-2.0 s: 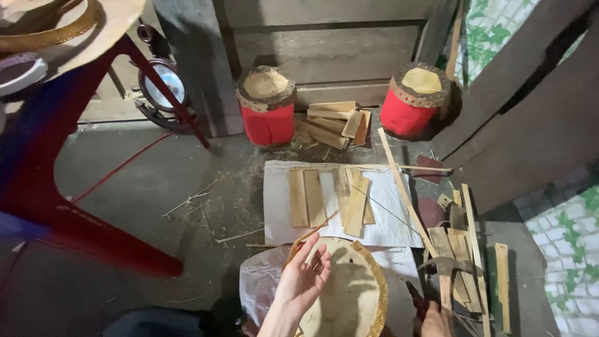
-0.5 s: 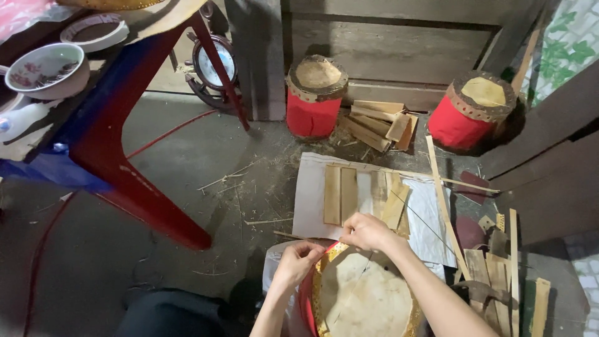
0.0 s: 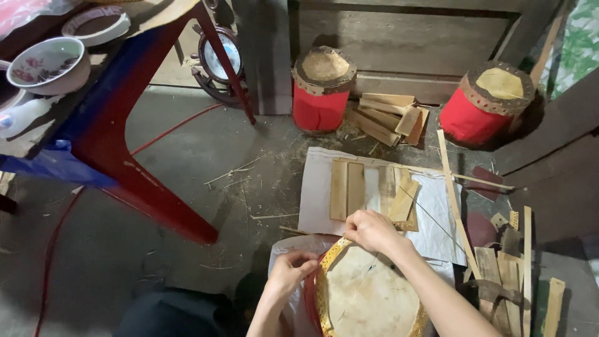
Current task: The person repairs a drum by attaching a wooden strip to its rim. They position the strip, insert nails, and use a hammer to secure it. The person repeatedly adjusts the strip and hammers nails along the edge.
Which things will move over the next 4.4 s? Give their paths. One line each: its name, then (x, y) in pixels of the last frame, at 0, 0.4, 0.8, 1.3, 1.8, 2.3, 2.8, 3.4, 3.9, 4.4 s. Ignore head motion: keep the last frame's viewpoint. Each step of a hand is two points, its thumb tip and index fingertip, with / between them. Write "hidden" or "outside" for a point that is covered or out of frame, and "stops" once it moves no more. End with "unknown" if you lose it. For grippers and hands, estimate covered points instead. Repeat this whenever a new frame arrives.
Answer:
gold patterned rim strip: (327, 261) (332, 253) (327, 261) (326, 262) (326, 263) (327, 262) (328, 260) (331, 255) (332, 252) (334, 251)
left hand: (315, 262)/(318, 262) (331, 255)/(330, 254) (315, 253)/(321, 256) (319, 257)/(323, 259) (316, 260)/(322, 263) (320, 259)/(322, 260) (318, 259)/(323, 259) (324, 257)/(323, 260) (333, 251)/(322, 257) (331, 251)/(326, 250)

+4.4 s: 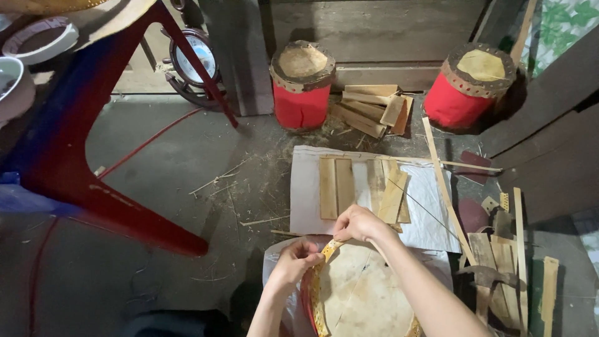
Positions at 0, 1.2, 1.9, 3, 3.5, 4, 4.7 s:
gold patterned rim strip: (325, 255) (326, 256) (326, 251) (330, 248) stops
left hand: (322, 255)/(316, 254) (328, 248)/(327, 247) (329, 246)/(323, 246) stops
right hand: (336, 240)/(336, 237) (335, 244)/(334, 243) (348, 262)/(336, 242) unknown

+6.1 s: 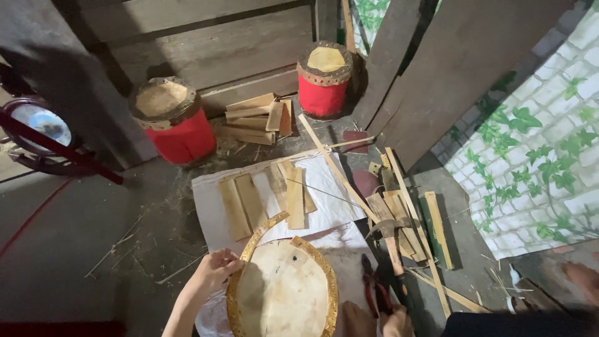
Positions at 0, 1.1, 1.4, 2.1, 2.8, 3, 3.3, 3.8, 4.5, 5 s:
claw hammer: (393, 252) (393, 252) (391, 253) (412, 243) (401, 242) stops
long thin bamboo slat: (339, 172) (339, 172) (339, 172) (339, 172) (346, 190) (326, 199) stops
left hand: (241, 261)/(240, 265) (240, 260)/(240, 265) (240, 261)/(239, 266) (241, 260)/(239, 266) (241, 260)/(238, 263) (240, 262)/(236, 264) (237, 262)/(234, 263) (238, 262)/(236, 263) (238, 263)/(236, 264) (236, 272)/(233, 271)
right hand: (344, 313)/(345, 315) (401, 290)/(411, 288) (400, 297)/(402, 294) (422, 280)/(433, 271) (394, 271)/(387, 262) (352, 249)/(347, 240) (262, 284)/(237, 256) (262, 289)/(245, 260) (261, 285)/(245, 260) (274, 292)/(246, 259)

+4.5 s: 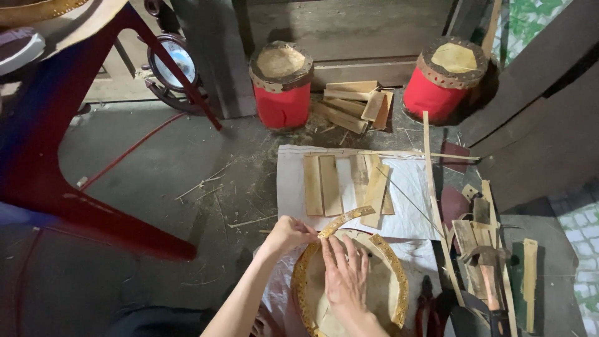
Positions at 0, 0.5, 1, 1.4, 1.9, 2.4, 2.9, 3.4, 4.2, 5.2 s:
gold patterned rim strip: (318, 238) (314, 243) (314, 243) (315, 240) (312, 245) (309, 248) (309, 250) (308, 253) (318, 238) (314, 237)
left hand: (317, 238)/(315, 239) (313, 246)/(310, 244) (312, 245)/(310, 242) (314, 240)/(314, 238) (307, 236)/(306, 233) (309, 254)/(303, 254) (305, 257)/(300, 249) (308, 270)/(301, 255) (315, 238)/(310, 237) (312, 240)/(309, 236)
right hand: (330, 266)/(324, 239) (338, 278)/(323, 238) (344, 270)/(319, 238) (345, 277)/(317, 237) (340, 266)/(320, 240) (338, 265)/(319, 240) (343, 267)/(320, 241) (343, 267)/(319, 241) (334, 262)/(319, 243) outside

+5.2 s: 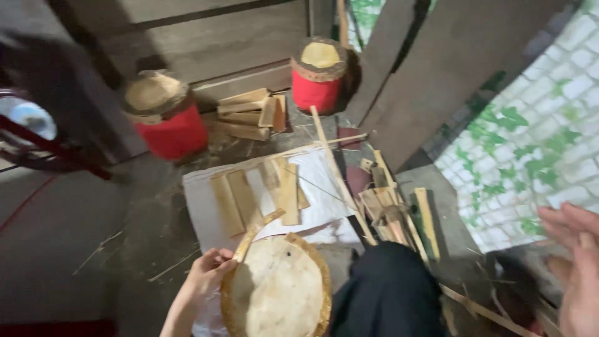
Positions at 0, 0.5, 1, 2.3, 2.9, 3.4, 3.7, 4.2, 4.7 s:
gold patterned rim strip: (238, 257) (239, 253) (240, 257) (231, 271) (224, 282) stops
left hand: (236, 261)/(232, 259) (234, 257)/(233, 256) (236, 262)/(234, 258) (107, 262)/(112, 237) outside (191, 327)/(193, 323) (238, 313)/(217, 309) (235, 314)/(225, 307) (226, 292)/(219, 284)
right hand: (570, 230)/(538, 220) (455, 324)/(460, 325) (475, 288)/(469, 285) (277, 278)/(237, 257) (273, 269)/(232, 263) (271, 265)/(236, 260) (255, 263)/(238, 264) (238, 264)/(238, 259) (233, 263)/(235, 260)

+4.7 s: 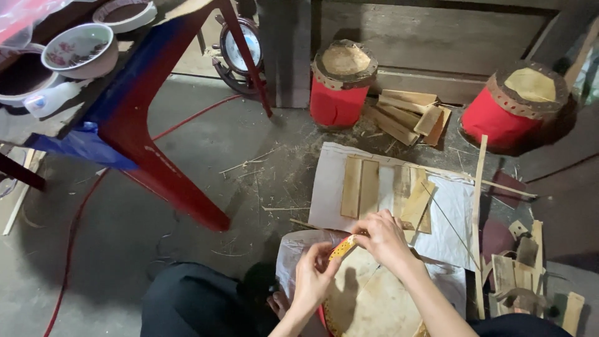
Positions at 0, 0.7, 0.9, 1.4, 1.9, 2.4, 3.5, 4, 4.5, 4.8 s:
gold patterned rim strip: (340, 250) (350, 244) (351, 243) (348, 247) (352, 243) (350, 243) (339, 252) (346, 250) (341, 250) (340, 255)
left hand: (338, 259)/(334, 248) (348, 245)/(349, 244) (349, 244)/(349, 243) (350, 238)/(349, 241) (352, 240)/(351, 239) (352, 240)/(351, 239) (90, 55)/(93, 57) unknown
right hand: (352, 239)/(353, 237) (360, 233)/(356, 239) (359, 234)/(356, 238) (358, 235)/(359, 237) (367, 229)/(362, 229) (359, 239)/(358, 238) stops

